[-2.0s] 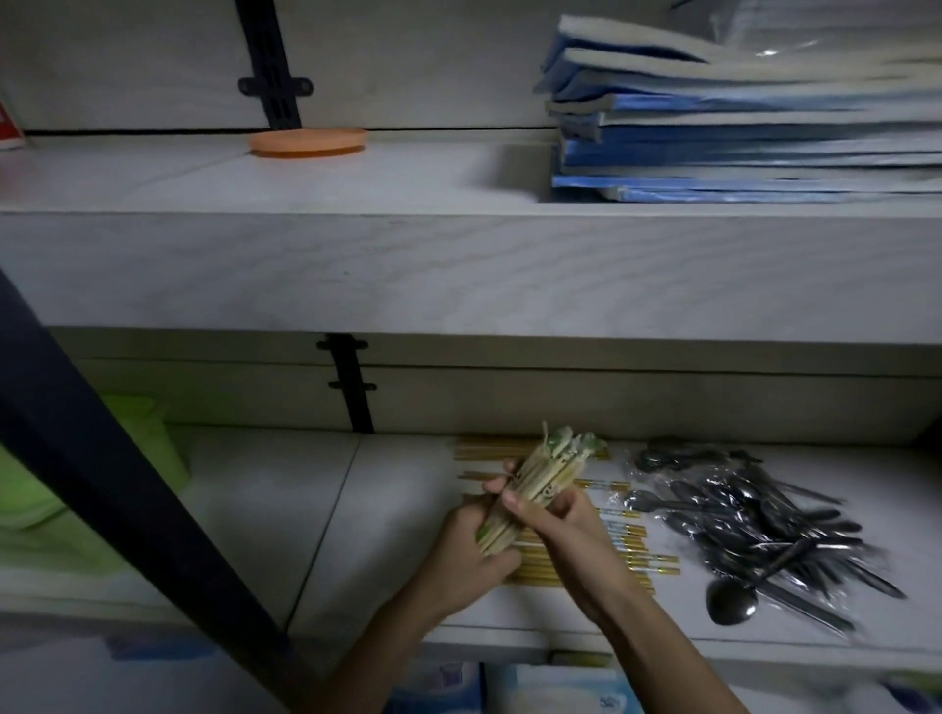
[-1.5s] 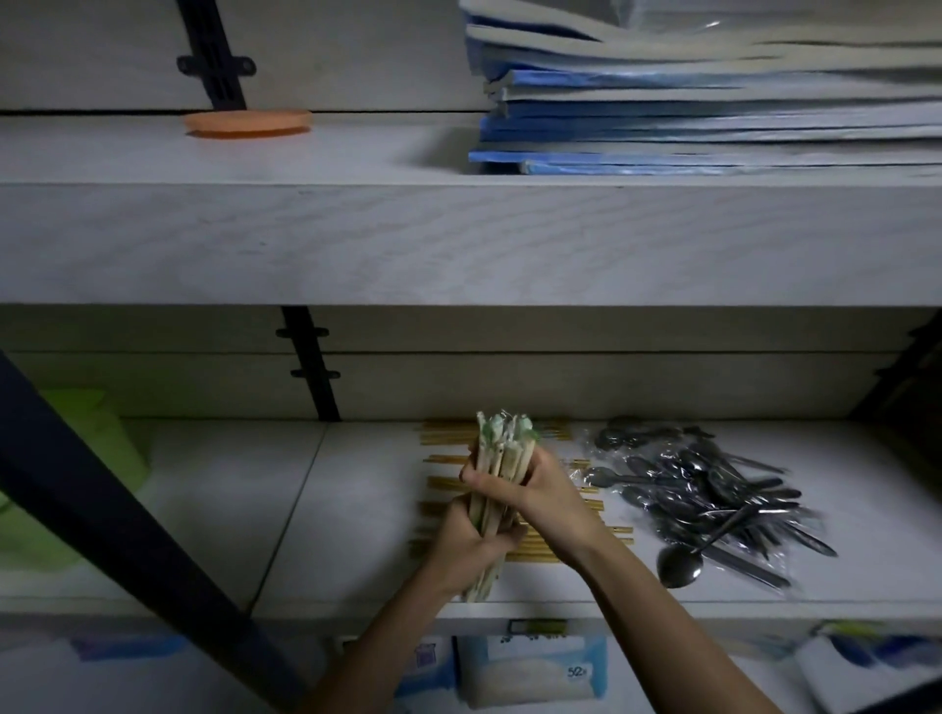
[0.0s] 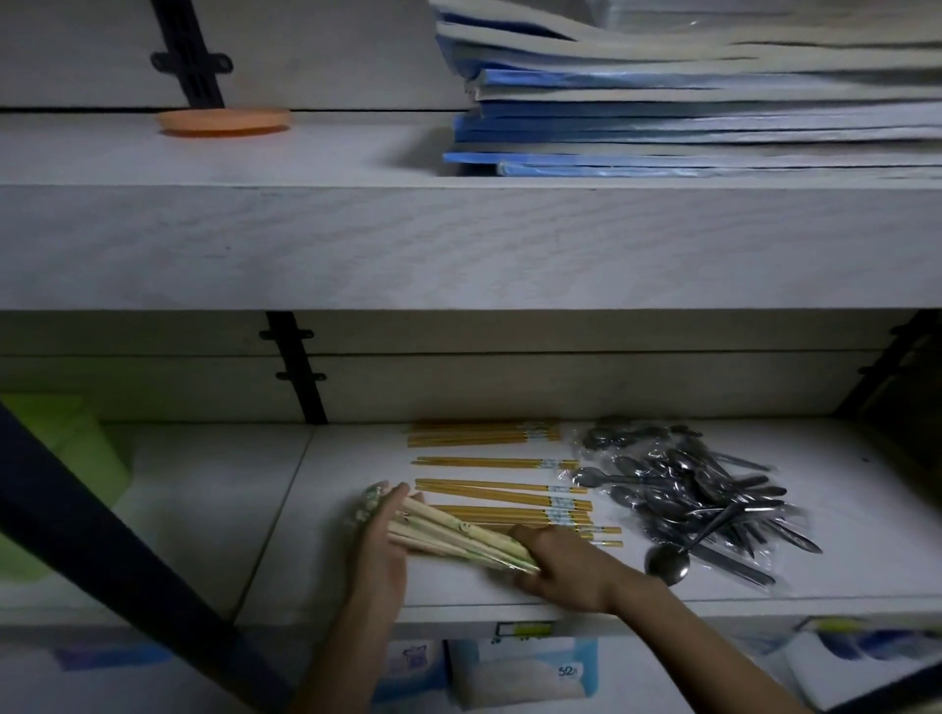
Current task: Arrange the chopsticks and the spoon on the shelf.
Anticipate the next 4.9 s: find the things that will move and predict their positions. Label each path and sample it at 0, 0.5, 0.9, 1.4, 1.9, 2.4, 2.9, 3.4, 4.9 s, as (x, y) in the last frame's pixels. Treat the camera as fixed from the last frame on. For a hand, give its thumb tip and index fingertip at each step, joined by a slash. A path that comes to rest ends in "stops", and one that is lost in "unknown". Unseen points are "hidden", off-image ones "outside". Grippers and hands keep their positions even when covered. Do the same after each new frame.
bundle of wrapped disposable chopsticks: (456, 536) (490, 573) (494, 560) (486, 569) (484, 569) (504, 562) stops
bundle of yellow wooden chopsticks: (500, 495) (500, 495) (500, 495) (500, 495) (473, 491) (493, 472) (500, 454) (495, 442) (481, 456)
left hand: (411, 491)/(405, 481) (459, 592)/(474, 536) (451, 595)/(468, 554) (438, 573)/(459, 532) (451, 540)/(460, 547) (458, 534)/(473, 531) (461, 518)/(470, 514) (482, 513)/(481, 515) (418, 504)/(427, 497)
right hand: (508, 572)/(495, 534) (532, 586)/(517, 549) (532, 573)/(521, 535) (537, 561)/(527, 548) (528, 518)/(525, 525) (501, 542)/(512, 518) (501, 521)/(494, 444) (499, 499)/(488, 413) (476, 500)/(469, 470)

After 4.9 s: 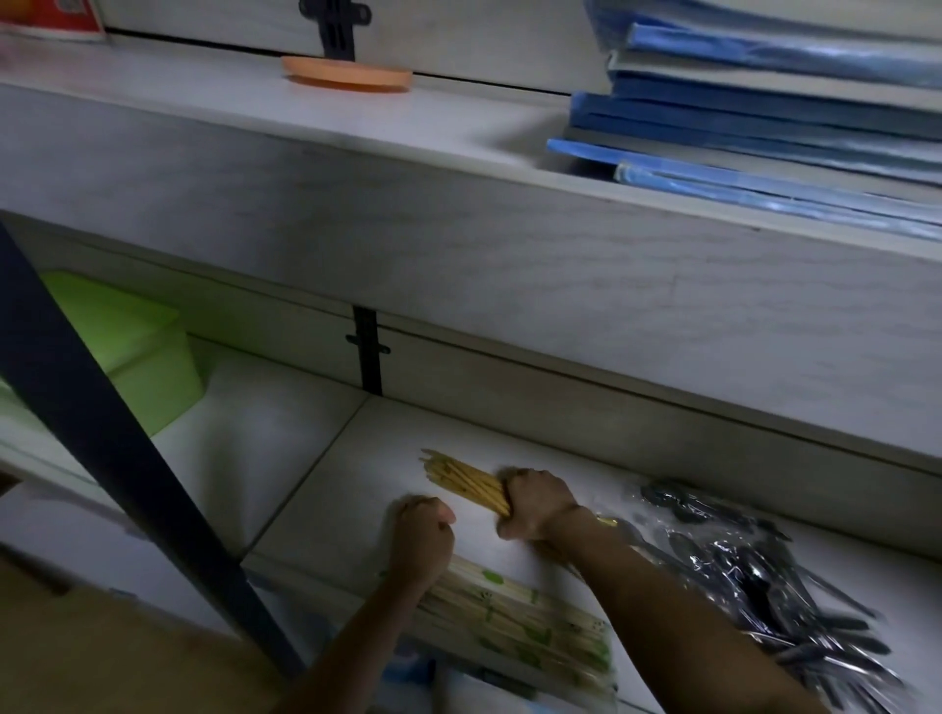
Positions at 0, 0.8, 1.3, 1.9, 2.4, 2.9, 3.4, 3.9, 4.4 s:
bundle of yellow wooden chopsticks: (508, 498) (510, 440) (542, 470) (544, 489) (538, 498) (554, 481) (533, 489) (516, 457) (511, 466)
left hand: (439, 508)/(450, 503) (522, 464)/(516, 413) (581, 469)/(583, 451) (606, 466)/(594, 461) (625, 398)/(579, 430) (521, 469)/(531, 433) (482, 471)/(500, 446) (460, 441)/(478, 414) (470, 446)/(452, 431)
right hand: (499, 525)/(502, 490) (477, 448)/(479, 450) (518, 468)/(511, 455) (502, 492)/(506, 466) (495, 509)/(500, 507) (529, 494)/(535, 482) (551, 504)/(554, 480) (536, 470)/(542, 459) (522, 481)/(539, 462)

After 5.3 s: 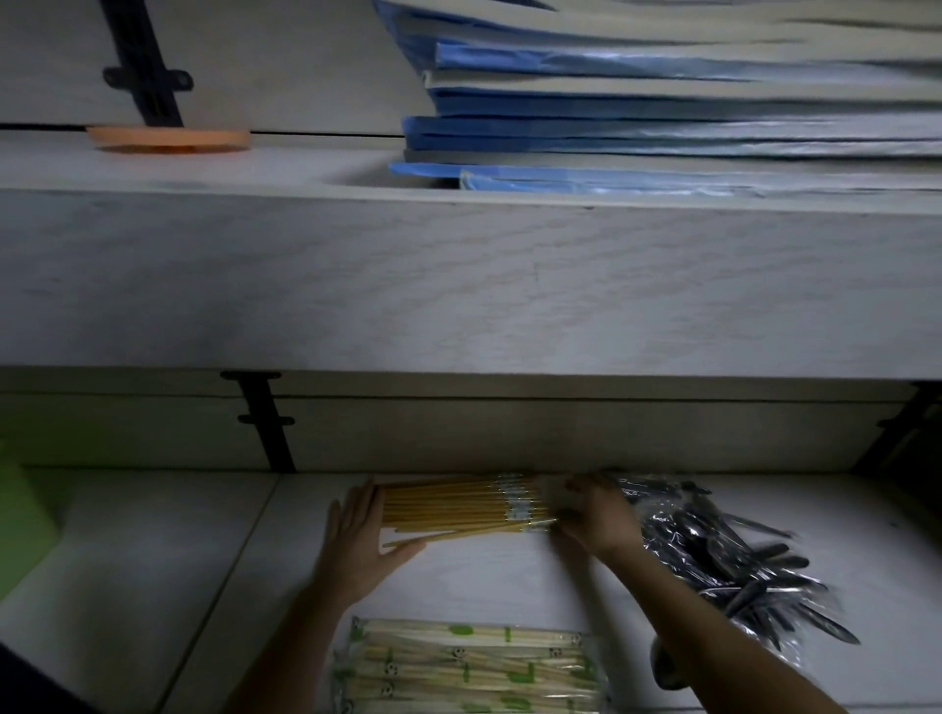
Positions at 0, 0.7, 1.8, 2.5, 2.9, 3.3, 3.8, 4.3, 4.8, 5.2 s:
large round metal spoon: (721, 618) (721, 618) (721, 618) (721, 618) (721, 618) (721, 618) (732, 631) (705, 589) (679, 602) (698, 603)
metal tablespoon: hidden hidden hidden hidden hidden hidden hidden (767, 583) (787, 538) (738, 570)
left hand: (422, 536)/(379, 476) (379, 515)/(367, 488) (411, 541)/(373, 484) (518, 517)/(527, 504) (646, 568)/(648, 560) (674, 631)/(663, 621) (704, 661)/(683, 653) (652, 591)/(655, 581) (605, 522)/(631, 529) (636, 525)/(657, 514)
right hand: (558, 520)/(564, 487) (557, 508)/(560, 507) (548, 519)/(538, 520) (696, 501)/(675, 494) (793, 562)/(763, 552) (749, 563)/(737, 549) (794, 523)/(776, 521) (765, 571)/(754, 563) (764, 532)/(764, 536) (736, 564)/(713, 552)

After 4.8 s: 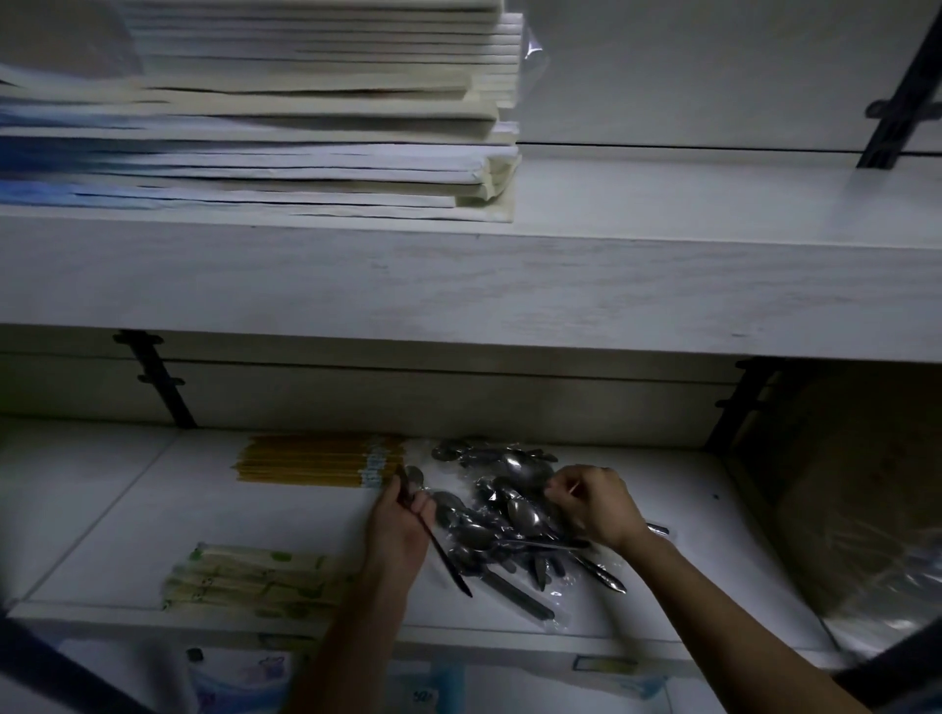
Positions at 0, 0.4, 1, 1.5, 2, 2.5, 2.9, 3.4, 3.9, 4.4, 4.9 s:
large round metal spoon: (434, 539) (455, 541) (447, 531) (467, 557) (456, 573) (462, 566) (467, 560) (464, 561) (455, 558) (454, 554) (453, 549)
metal tablespoon: (564, 496) (485, 515) (476, 536) (485, 561) (470, 574) (477, 570) hidden hidden hidden hidden hidden
metal spoon with patterned handle: (567, 551) (567, 551) (567, 551) (567, 551) (551, 538) (571, 503) (480, 547) (474, 568) (464, 568) (460, 558) (458, 553)
left hand: (401, 474)/(412, 479) (423, 477)/(451, 469) (441, 486)/(464, 490) (430, 497)/(435, 502) (420, 507)/(433, 520) (433, 501)/(448, 506) (452, 481)/(466, 474) (441, 494)/(469, 490) (428, 487)/(437, 495) (399, 475)/(429, 491) (403, 474)/(432, 482)
right hand: (544, 490)/(547, 493) (484, 510)/(470, 500) (471, 524)/(466, 513) (514, 533)/(515, 558) (529, 514)/(541, 501) (550, 454)/(548, 454) (466, 506)/(473, 494) (451, 510)/(455, 504) (469, 555)/(462, 590) (465, 580)/(461, 575) (448, 557)/(464, 583)

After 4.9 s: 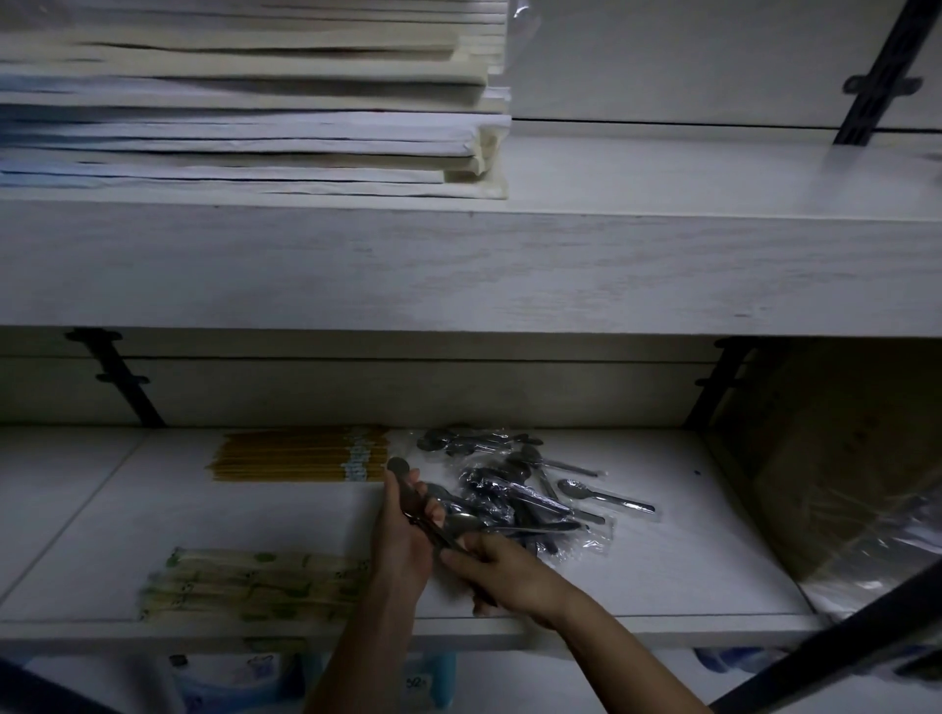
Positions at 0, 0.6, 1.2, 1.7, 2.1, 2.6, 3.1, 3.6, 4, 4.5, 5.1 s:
large round metal spoon: (445, 540) (445, 523) (457, 514) (461, 524) (463, 519) (473, 522) (475, 528) (479, 531) (481, 528) (471, 530) (456, 540)
metal spoon with patterned handle: (449, 543) (445, 522) (453, 512) (454, 513) (458, 514) (507, 495) (510, 511) (489, 527) (489, 527) (476, 528) (463, 536)
left hand: (389, 467)/(420, 473) (404, 466)/(445, 459) (454, 498)/(471, 496) (451, 499)/(456, 487) (455, 499)/(460, 486) (464, 494)/(475, 489) (475, 497)/(487, 494) (479, 502)/(497, 497) (473, 499)/(496, 492) (462, 504)/(476, 494) (374, 462)/(423, 477)
right hand: (440, 549)/(458, 574) (456, 526)/(447, 553) (466, 515)/(457, 545) (499, 501)/(492, 514) (466, 537)/(494, 527) (495, 547)/(514, 540) (491, 546)/(506, 544) (498, 506)/(488, 533) (490, 505)/(487, 531) (478, 549)/(493, 530) (477, 561)/(482, 577)

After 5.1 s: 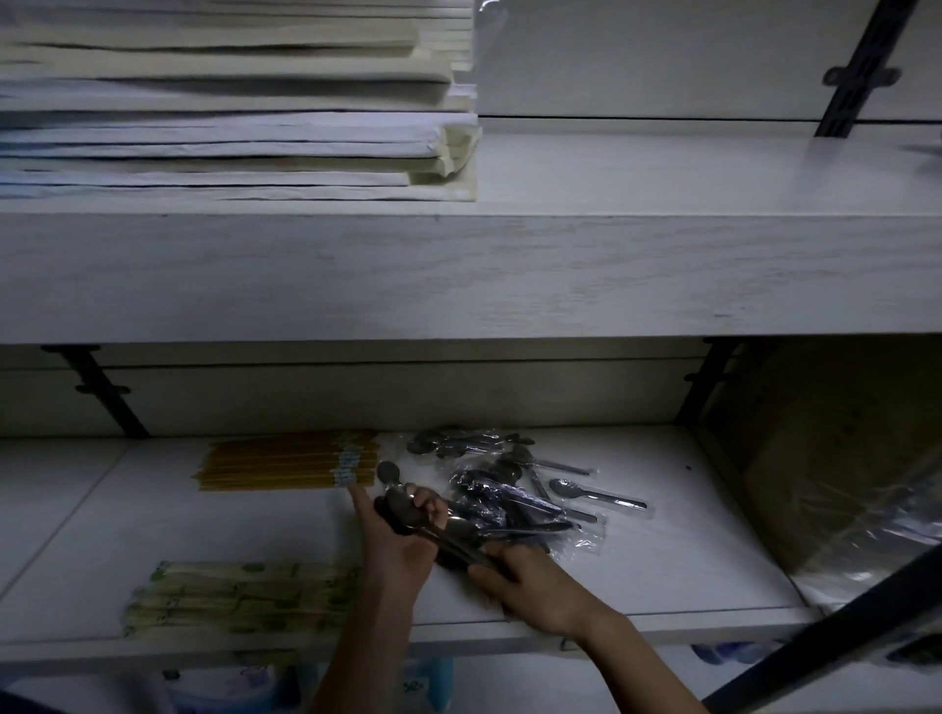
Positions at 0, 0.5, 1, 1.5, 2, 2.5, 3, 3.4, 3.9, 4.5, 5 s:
large round metal spoon: (446, 545) (444, 552) (434, 561) (429, 569) (434, 562) (442, 561) (436, 561) (445, 580) (437, 593) (425, 587) (415, 578)
metal spoon with patterned handle: (449, 543) (446, 552) (437, 561) (432, 569) (437, 564) (443, 563) (437, 563) (446, 580) (438, 592) (426, 587) (416, 578)
plain metal tablespoon: (508, 530) (508, 530) (508, 530) (500, 525) (493, 493) (447, 543) (441, 553) (449, 574) (443, 581) (430, 571) (422, 574)
left hand: (361, 468)/(411, 482) (362, 485)/(402, 510) (348, 502)/(393, 523) (374, 495)/(381, 527) (388, 494)/(394, 517) (368, 494)/(414, 501) (353, 498)/(393, 520) (410, 513)/(405, 518) (403, 524)/(413, 520) (385, 515)/(391, 516) (363, 513)/(374, 525)
right hand: (468, 565)/(473, 582) (466, 561)/(475, 565) (463, 556)/(480, 586) (518, 512)/(517, 492) (504, 495)/(505, 502) (461, 523)/(462, 530) (451, 541)/(457, 560) (444, 561)/(449, 587) (437, 605)/(438, 619) (435, 590)/(436, 608) (422, 583)/(445, 566)

